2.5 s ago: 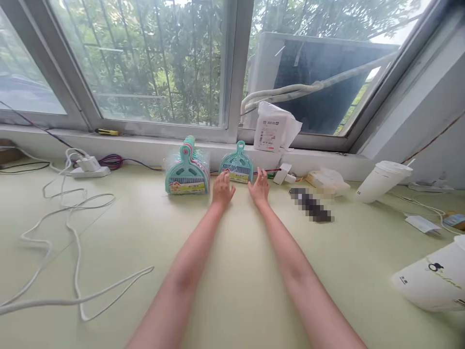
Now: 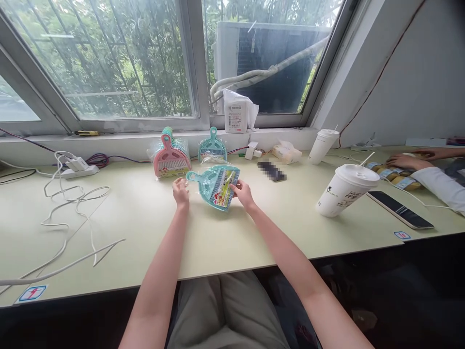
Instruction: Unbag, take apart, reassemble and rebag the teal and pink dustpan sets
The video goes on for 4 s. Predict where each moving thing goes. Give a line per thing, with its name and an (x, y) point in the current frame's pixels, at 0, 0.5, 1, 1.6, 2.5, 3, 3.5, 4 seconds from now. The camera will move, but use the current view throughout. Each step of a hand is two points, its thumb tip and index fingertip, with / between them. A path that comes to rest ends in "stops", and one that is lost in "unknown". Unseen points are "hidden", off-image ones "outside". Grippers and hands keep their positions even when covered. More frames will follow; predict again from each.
teal dustpan: (217, 185) (218, 191) (226, 181) (231, 195) (229, 205) (222, 205) (225, 196) (246, 209)
teal hand brush: (214, 185) (216, 191) (224, 180) (230, 194) (281, 180) (260, 199) (264, 191) (244, 206)
colorful paper label: (226, 188) (229, 194) (236, 188) (315, 203) stops
clear plastic bag: (207, 185) (175, 195) (161, 196) stops
left hand: (180, 179)/(182, 177) (159, 186)/(155, 186) (210, 181)/(220, 189) (217, 189)/(214, 200) (212, 193)/(215, 197) (204, 188)/(202, 192) (211, 197)/(206, 207) (231, 205)/(229, 198)
right hand: (229, 183)/(230, 183) (232, 187)/(233, 185) (236, 183)/(238, 181) (252, 178)/(247, 182) (270, 169)/(259, 172) (255, 188)/(259, 189) (262, 186)/(263, 184) (235, 202)/(236, 200)

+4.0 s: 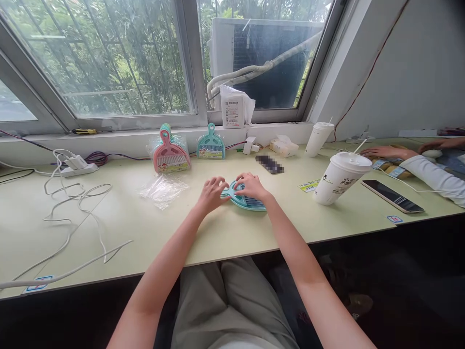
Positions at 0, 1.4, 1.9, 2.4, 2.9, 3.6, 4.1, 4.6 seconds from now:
teal dustpan: (246, 201) (233, 184) (211, 179) (212, 180) (214, 181) (220, 181) (221, 178) (220, 173)
teal hand brush: (243, 197) (233, 179) (209, 177) (210, 178) (212, 179) (218, 179) (218, 175) (217, 171)
colorful paper label: (310, 186) (310, 186) (310, 186) (294, 177) (267, 159) (224, 184) (220, 182) (221, 173)
left hand: (230, 196)/(228, 190) (233, 181)/(232, 176) (205, 179)/(203, 176) (205, 180)/(203, 178) (208, 180)/(205, 178) (220, 184)/(216, 181) (218, 185)/(214, 178) (216, 179)/(215, 176)
right hand: (235, 193)/(235, 191) (233, 172)/(235, 172) (288, 181)/(294, 177) unknown

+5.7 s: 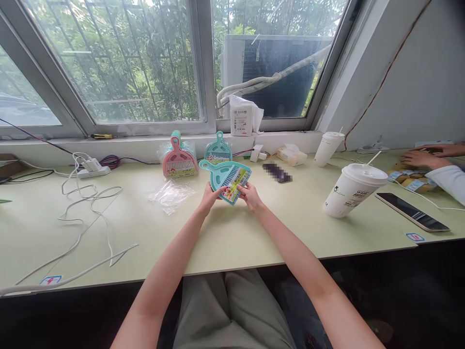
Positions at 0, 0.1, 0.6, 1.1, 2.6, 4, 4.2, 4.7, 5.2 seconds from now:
teal dustpan: (230, 179) (231, 180) (235, 181) (233, 188) (229, 174) (239, 170) (237, 170) (238, 173) (232, 171)
teal hand brush: (227, 177) (228, 178) (232, 180) (231, 188) (228, 173) (237, 169) (235, 169) (236, 172) (231, 170)
clear plastic bag: (171, 196) (171, 196) (193, 190) (187, 192) (217, 166) (233, 165) (232, 166) (234, 169) (230, 170)
left hand: (227, 186)/(219, 179) (215, 180)/(207, 175) (205, 196)/(210, 192) (198, 192)/(200, 191) (220, 181)/(226, 179) (239, 192)/(235, 181) (229, 184)/(229, 176) (232, 188)/(228, 179) (226, 185)/(225, 177)
right hand: (236, 185)/(237, 182) (238, 184)/(239, 181) (242, 185)/(243, 182) (242, 191)/(241, 187) (236, 184)/(238, 182) (244, 181)/(250, 181) (241, 181)/(247, 179) (253, 175)/(253, 175) (241, 182)/(245, 175)

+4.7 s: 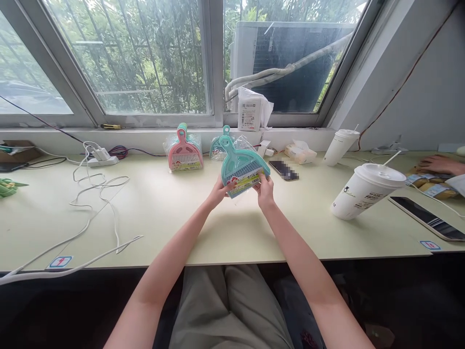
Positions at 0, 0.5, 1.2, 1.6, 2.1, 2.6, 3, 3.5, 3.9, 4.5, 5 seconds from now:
teal dustpan: (243, 168) (237, 166) (233, 172) (239, 169) (240, 169) (234, 169) (230, 173) (236, 180) (243, 173) (231, 170) (226, 150)
teal hand brush: (241, 167) (235, 165) (232, 170) (238, 167) (239, 168) (233, 167) (229, 172) (235, 179) (243, 171) (231, 169) (226, 149)
colorful paper label: (246, 179) (241, 178) (238, 179) (243, 176) (244, 178) (238, 179) (232, 180) (239, 189) (244, 182) (231, 180) (226, 160)
clear plastic bag: (239, 164) (235, 165) (233, 173) (239, 171) (240, 172) (234, 172) (230, 176) (236, 182) (243, 175) (231, 172) (226, 152)
left hand: (237, 183)/(233, 173) (230, 179)/(229, 171) (211, 170)/(232, 173) (231, 181)/(233, 174) (234, 184)/(234, 176) (225, 183)/(224, 173) (218, 183)/(221, 179) (227, 190)/(229, 185) (229, 188)/(223, 173) (215, 179)/(215, 175) (211, 162)/(213, 157)
right hand: (258, 171)/(258, 170) (246, 177)/(250, 171) (244, 179)/(246, 173) (249, 177)/(252, 171) (250, 177)/(252, 173) (250, 177)/(248, 177) (251, 179)/(249, 172) (253, 179)/(254, 170) (258, 179)/(258, 176) (247, 183)/(245, 174) (242, 164)/(238, 156)

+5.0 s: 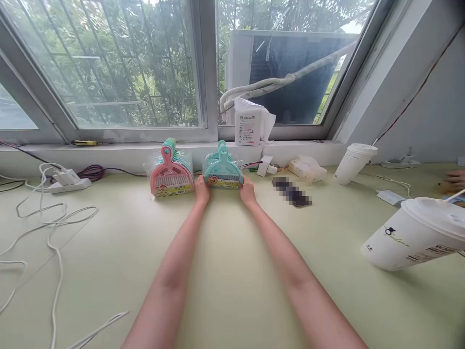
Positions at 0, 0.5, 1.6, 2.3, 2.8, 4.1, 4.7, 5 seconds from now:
pink dustpan: (171, 177) (171, 177) (171, 177) (171, 177) (174, 179) (220, 206) (229, 206) (229, 209)
pink hand brush: (171, 176) (171, 176) (171, 176) (171, 176) (174, 178) (217, 206) (226, 205) (226, 209)
colorful paper label: (173, 190) (173, 190) (173, 190) (173, 190) (176, 193) (227, 217) (238, 216) (240, 216)
clear plastic bag: (171, 179) (171, 179) (171, 179) (171, 179) (174, 181) (218, 209) (228, 209) (228, 212)
left hand: (205, 183)/(207, 178) (207, 177)/(200, 168) (206, 175)/(200, 166) (150, 186)/(144, 184) (161, 185)/(158, 189) (211, 214)/(212, 210) (206, 211)/(214, 215) (196, 206)/(203, 202)
right hand: (242, 186)/(237, 176) (235, 175)/(239, 163) (231, 182)/(240, 166) (222, 192)/(219, 185) (222, 183)/(218, 177) (240, 212)/(237, 220) (243, 211)/(248, 207) (241, 214)/(250, 210)

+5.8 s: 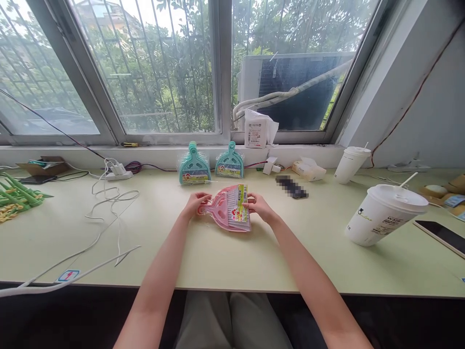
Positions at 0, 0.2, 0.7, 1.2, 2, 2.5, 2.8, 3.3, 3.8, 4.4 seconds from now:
pink dustpan: (229, 208) (240, 200) (234, 196) (236, 206) (238, 218) (238, 219) (241, 215) (225, 212) stops
pink hand brush: (227, 207) (237, 199) (233, 195) (234, 205) (238, 209) (237, 211) (240, 209) (270, 209) (264, 213) (266, 213)
colorful paper label: (240, 204) (250, 198) (245, 198) (334, 209) stops
clear plastic bag: (222, 208) (196, 192) (169, 201) stops
left hand: (212, 196)/(212, 197) (187, 192)/(185, 191) (227, 195)/(227, 190) (225, 195)/(231, 195) (231, 198)/(236, 204) (234, 208)/(237, 202) (236, 209)/(237, 198) (210, 201)/(212, 200) (204, 195)/(206, 196) (214, 199)/(208, 209)
right hand: (241, 205)/(244, 200) (250, 198)/(254, 194) (243, 198)/(246, 195) (292, 188)/(276, 192) (246, 201)/(242, 205) (245, 201)/(242, 204) (237, 201)/(242, 204) (273, 194)/(274, 201) (276, 197)/(265, 190) (263, 204)/(268, 205)

